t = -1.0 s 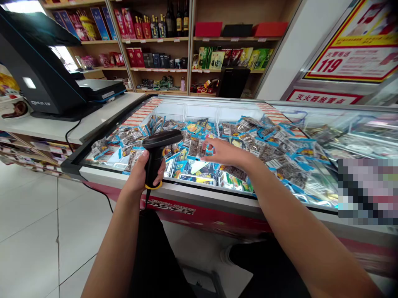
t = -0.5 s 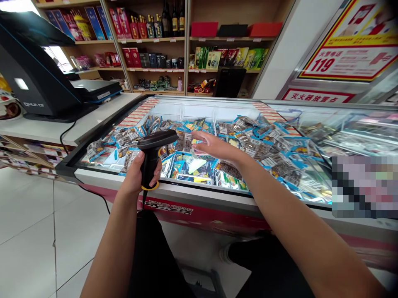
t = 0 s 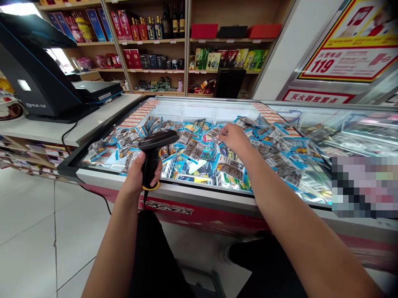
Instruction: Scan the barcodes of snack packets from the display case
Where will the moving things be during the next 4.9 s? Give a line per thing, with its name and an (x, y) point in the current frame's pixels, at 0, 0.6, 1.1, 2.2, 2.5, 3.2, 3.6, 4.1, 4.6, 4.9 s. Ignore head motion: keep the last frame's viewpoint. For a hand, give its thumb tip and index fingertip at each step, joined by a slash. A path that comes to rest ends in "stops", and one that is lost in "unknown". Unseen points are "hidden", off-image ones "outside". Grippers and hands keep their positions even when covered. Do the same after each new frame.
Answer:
blue-edged clear snack packet: (215, 135) (205, 130) (204, 131) (210, 136) (198, 136) hidden hidden hidden hidden hidden
blue-edged clear snack packet: hidden hidden hidden (240, 125) (240, 125) (239, 126) (241, 126) (232, 112) (216, 122) (214, 123)
right hand: (217, 136)/(218, 132) (199, 137)/(210, 133) (199, 138)/(210, 135) (207, 140)/(211, 135) (199, 140)/(200, 131) (242, 126)/(242, 129) (233, 133)/(250, 121) (229, 102)/(224, 108) (219, 107)/(206, 111) (218, 107)/(204, 113)

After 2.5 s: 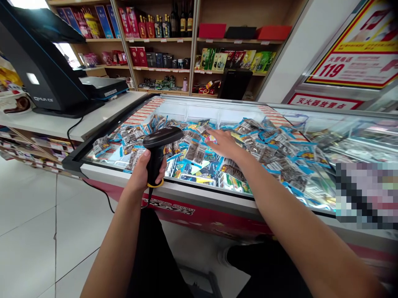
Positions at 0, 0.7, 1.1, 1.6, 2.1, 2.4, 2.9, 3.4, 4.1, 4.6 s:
blue-edged clear snack packet: (195, 151) (195, 151) (195, 151) (195, 151) (195, 151) (195, 151) (195, 151) (195, 151) (193, 156) (187, 159)
blue-edged clear snack packet: (247, 127) (245, 127) (247, 128) (241, 113) (223, 122) (222, 123) (216, 137) (209, 141) hidden hidden
blue-edged clear snack packet: hidden hidden hidden (236, 170) (236, 170) (236, 170) (236, 170) (236, 170) (232, 164) (229, 161)
right hand: (204, 140)/(204, 131) (248, 128)/(248, 131) (239, 134)/(256, 123) (237, 103)/(232, 108) (228, 107)/(213, 111) (227, 107)/(211, 113) (213, 137)/(220, 128) (209, 138)/(214, 144) (190, 166)/(191, 143) (222, 172)/(221, 157)

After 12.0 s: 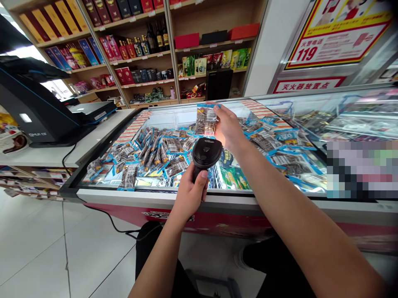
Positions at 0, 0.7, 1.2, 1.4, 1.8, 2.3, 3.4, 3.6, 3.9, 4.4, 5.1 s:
black and yellow barcode scanner: (205, 158) (205, 158) (204, 159) (205, 158) (184, 164) (154, 159) (180, 158) (182, 161) (186, 161) (188, 162) (174, 159)
blue-edged clear snack packet: (206, 120) (205, 120) (207, 121) (208, 122) (213, 135) (192, 146) hidden hidden hidden hidden hidden
blue-edged clear snack packet: hidden hidden hidden hidden hidden hidden (229, 118) (219, 120) (215, 121) (208, 133) (201, 146)
left hand: (208, 167)/(206, 174) (207, 167)/(205, 174) (208, 168)/(205, 175) (208, 167)/(206, 174) (177, 171)/(191, 170) (150, 160)/(158, 164) (178, 165)/(182, 172) (176, 166)/(186, 170) (179, 166)/(188, 172) (182, 167)/(189, 173) (170, 163)/(179, 169)
right hand: (215, 102)/(206, 107) (209, 105)/(203, 104) (211, 105)/(204, 106) (210, 104)/(204, 106) (212, 123)/(207, 131) (189, 150)/(193, 145) (223, 115)/(224, 119) (210, 110)/(214, 114) (210, 116)/(212, 116) unknown

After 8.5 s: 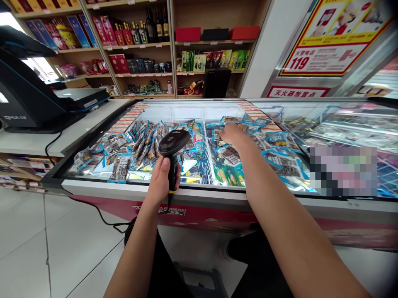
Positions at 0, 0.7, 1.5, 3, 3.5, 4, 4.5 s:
blue-edged clear snack packet: (224, 123) (213, 117) (199, 129) (188, 140) hidden hidden hidden

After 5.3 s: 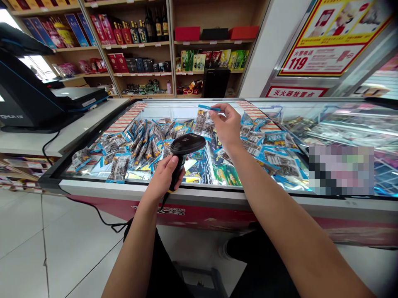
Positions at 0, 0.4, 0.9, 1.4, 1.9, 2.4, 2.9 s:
black and yellow barcode scanner: (183, 153) (176, 151) (175, 151) (175, 151) (176, 152) (176, 153) (183, 154)
blue-edged clear snack packet: (206, 121) (204, 136) (194, 143) hidden hidden hidden hidden
blue-edged clear snack packet: hidden hidden hidden hidden (241, 125) (216, 119) (208, 123)
left hand: (179, 153)/(185, 162) (171, 153)/(179, 160) (170, 154)/(175, 163) (171, 154)/(177, 162) (170, 157)/(179, 161) (170, 157)/(180, 162) (177, 154)/(184, 163)
right hand: (210, 111)/(209, 109) (203, 124)/(206, 125) (190, 141)/(198, 139) (205, 128)/(207, 128) (231, 128)/(242, 119) (208, 117)/(211, 114) (201, 118)/(203, 119)

